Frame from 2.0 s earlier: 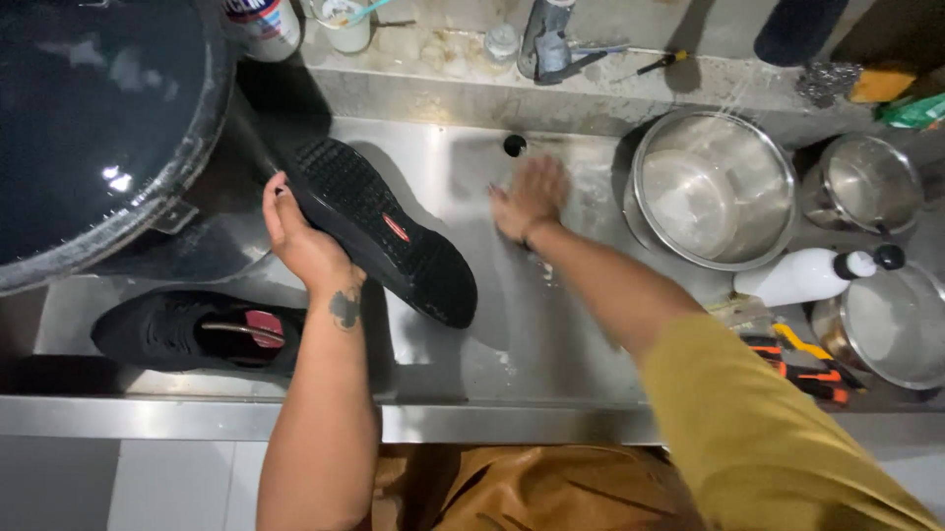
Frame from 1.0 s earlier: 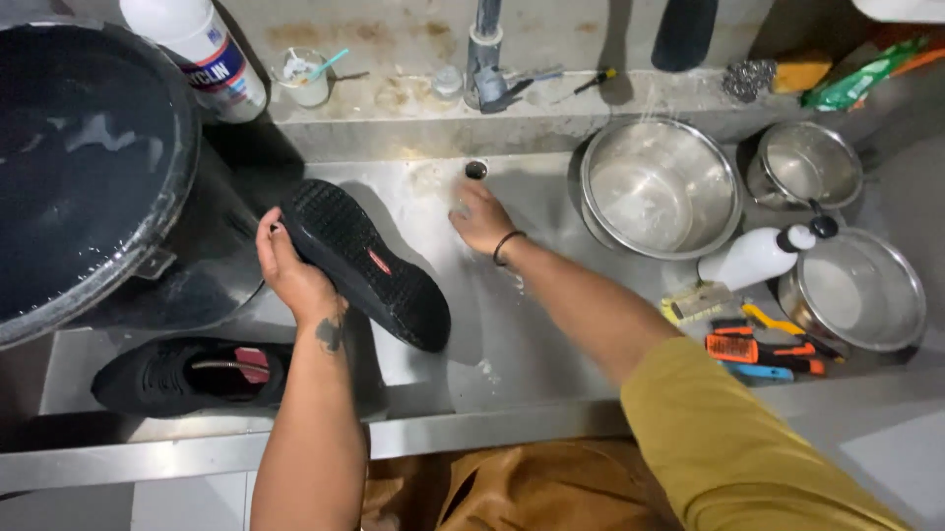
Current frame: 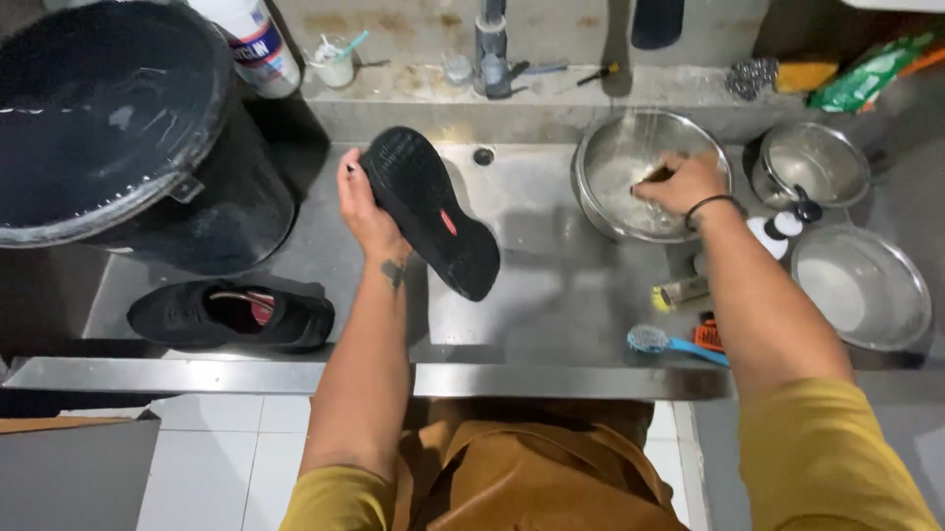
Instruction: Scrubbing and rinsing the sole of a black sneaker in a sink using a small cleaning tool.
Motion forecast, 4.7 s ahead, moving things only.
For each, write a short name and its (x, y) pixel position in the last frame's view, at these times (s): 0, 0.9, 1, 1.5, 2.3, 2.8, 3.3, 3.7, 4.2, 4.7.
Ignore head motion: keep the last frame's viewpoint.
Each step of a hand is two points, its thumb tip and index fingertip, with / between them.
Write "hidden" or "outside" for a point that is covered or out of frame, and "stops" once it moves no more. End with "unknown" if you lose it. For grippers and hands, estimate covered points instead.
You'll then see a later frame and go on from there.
black sneaker with red sole logo: (431, 211) (421, 202) (421, 192) (422, 208) (406, 183) (405, 178) (364, 175) (347, 177) (418, 150) (442, 158)
wooden scrub brush with yellow bristles: (654, 180) (446, 197) (428, 87) (413, 121) (430, 187) (424, 168) (556, 243) (603, 319) stops
left hand: (349, 168)/(356, 152) (367, 137)/(372, 126) (368, 139)/(375, 128) (362, 139)/(370, 130) (349, 136)/(357, 127) (344, 136)/(352, 129) (288, 139)/(294, 126) (253, 151)/(247, 141) (336, 118)/(335, 107) (392, 93)/(397, 86)
right hand: (625, 196)/(652, 167) (459, 229)/(437, 167) (428, 179)/(422, 99) (442, 187)/(424, 123) (437, 228)/(418, 165) (425, 233)/(411, 175) (554, 288)/(537, 221) (606, 257)/(597, 232) (599, 122)/(600, 124) (639, 151)/(637, 158)

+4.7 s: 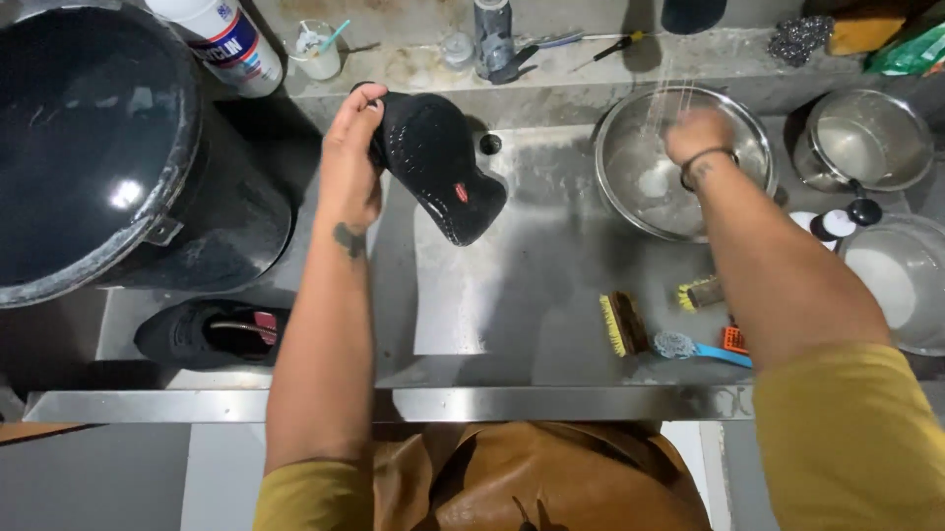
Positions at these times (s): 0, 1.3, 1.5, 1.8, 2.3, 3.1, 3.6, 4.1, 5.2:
black sneaker with red sole logo: (439, 165) (470, 163) (452, 163) (459, 164) (464, 172) (445, 167) (450, 172) (412, 200) (355, 232)
left hand: (376, 99)/(382, 87) (450, 63)/(457, 75) (425, 76)/(431, 89) (432, 80)/(440, 90) (461, 125)/(447, 82) (444, 129)/(419, 94) (446, 124)/(422, 85) (371, 169)/(344, 137) (329, 204)/(283, 173)
right hand: (661, 128)/(658, 135) (496, 82)/(478, 76) (597, 111)/(586, 117) (628, 173)/(629, 174) (512, 144)/(491, 134) (469, 188)/(462, 193) (487, 186)/(486, 182) (640, 130)/(631, 131) (490, 344)/(463, 324)

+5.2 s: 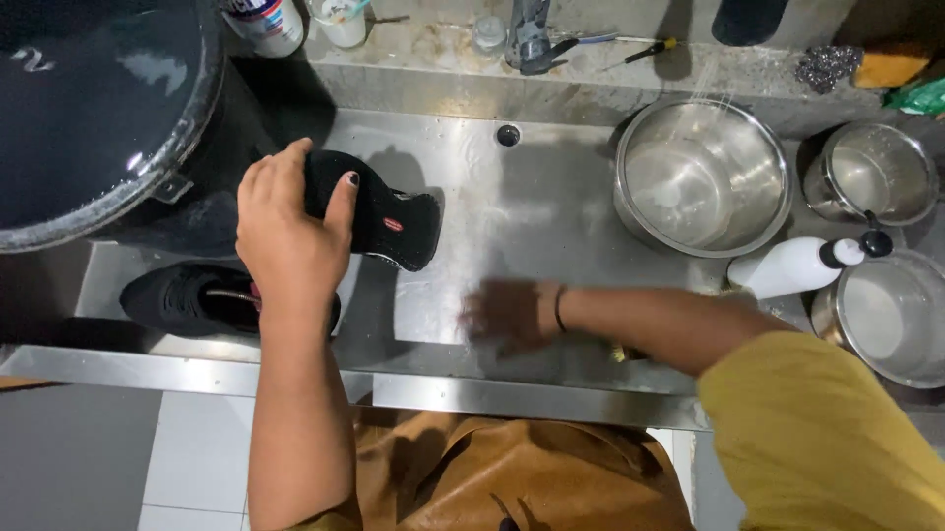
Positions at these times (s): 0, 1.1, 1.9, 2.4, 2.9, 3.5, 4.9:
black sneaker with red sole logo: (374, 211) (409, 144) (441, 209) (489, 212) (496, 214) (488, 214) (413, 245)
black faucet spray head: (749, 21) hidden (485, 67) (493, 87) stops
left hand: (350, 178)/(306, 140) (467, 169)/(452, 113) (441, 229)/(368, 165) (476, 264)/(412, 200) (468, 279)/(430, 204) (468, 281)/(421, 209) (393, 303)/(396, 224)
right hand: (491, 338)/(466, 315) (719, 174)/(714, 183) (493, 14)/(501, 7) (539, 142)/(549, 106) (551, 198)/(578, 178) (543, 198)/(556, 176) (789, 378)/(789, 364)

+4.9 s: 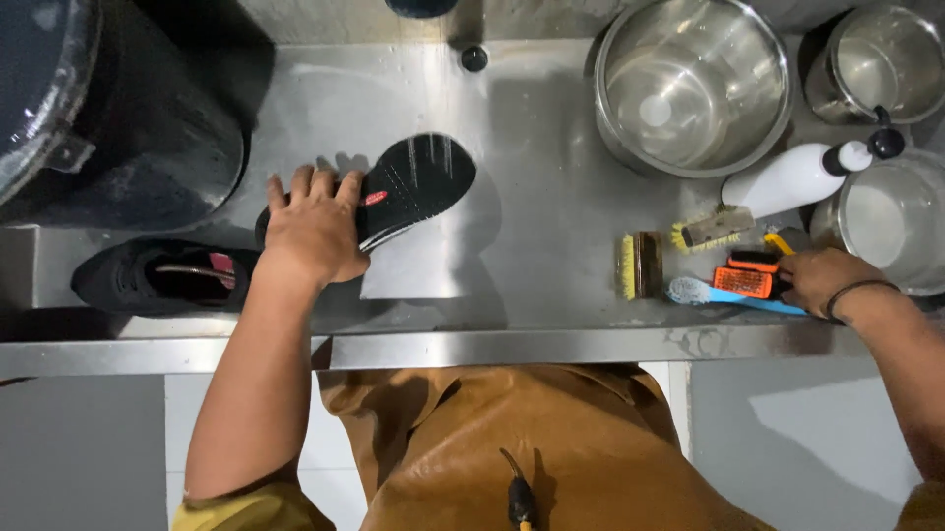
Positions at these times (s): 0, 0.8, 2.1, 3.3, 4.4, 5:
black sneaker with red sole logo: (376, 195) (372, 200) (353, 186) (343, 193) (347, 206) (348, 205)
orange and black handled brush: (753, 283) (753, 283) (780, 283) (480, 174) (472, 161) (472, 156)
left hand: (362, 259)/(356, 172) (357, 253)/(372, 164) (342, 237)/(363, 154) (419, 242)/(390, 139) (414, 237)/(391, 151) (413, 235)/(387, 151)
right hand: (785, 296)/(785, 283) (784, 294)/(784, 288) (804, 291)/(802, 284) (494, 180)/(488, 162) (481, 188)/(469, 162) (478, 184)/(464, 158)

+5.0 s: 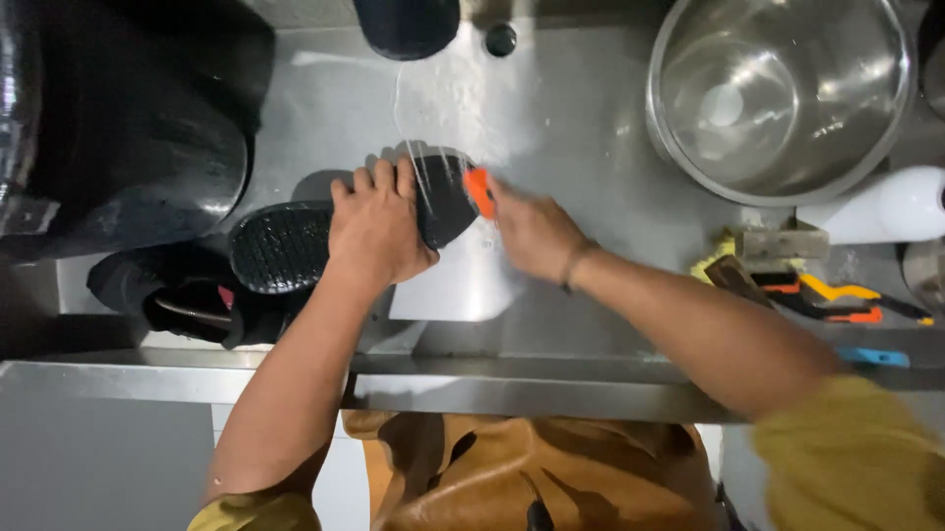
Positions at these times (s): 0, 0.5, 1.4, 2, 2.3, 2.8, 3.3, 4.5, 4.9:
black sneaker with red sole logo: (354, 224) (352, 224) (348, 229) (349, 231) (349, 233) (351, 226) (353, 227) (362, 226) (391, 224)
orange and black handled brush: (486, 198) (471, 176) (432, 146) (431, 147) (429, 162) (445, 203) (447, 167) (478, 164) (461, 206)
right hand: (497, 207)/(484, 172) (493, 201)/(476, 159) (461, 188)/(445, 146) (456, 190)/(436, 141) (455, 197)/(435, 151) (459, 216)/(444, 170) (462, 190)/(446, 155) (483, 177)/(479, 148) (470, 217)/(453, 174)

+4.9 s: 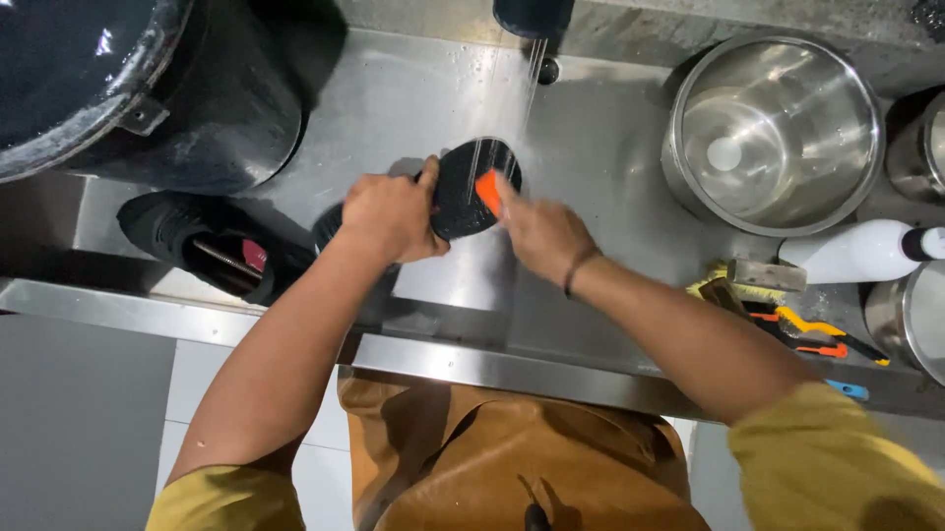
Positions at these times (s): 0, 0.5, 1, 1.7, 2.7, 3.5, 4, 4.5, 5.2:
black sneaker with red sole logo: (425, 207) (423, 207) (427, 201) (431, 211) (438, 200) (445, 196) (444, 202) (448, 195) (444, 202)
orange and black handled brush: (495, 196) (467, 134) (504, 198) (486, 191) (486, 211) (477, 189) (465, 130) (480, 151) (514, 136)
left hand: (437, 239)/(431, 160) (443, 232)/(427, 165) (444, 236)/(427, 169) (451, 246)/(430, 187) (466, 233)/(431, 175) (468, 231)/(433, 181) (475, 233)/(440, 184) (476, 230)/(434, 177) (428, 269)/(409, 172)
right hand: (502, 206)/(491, 168) (485, 162)/(476, 130) (510, 191)/(497, 154) (494, 189)/(480, 164) (488, 209)/(478, 174) (479, 193)/(471, 159) (476, 160)/(472, 133) (502, 172)/(491, 143) (521, 142)/(522, 114)

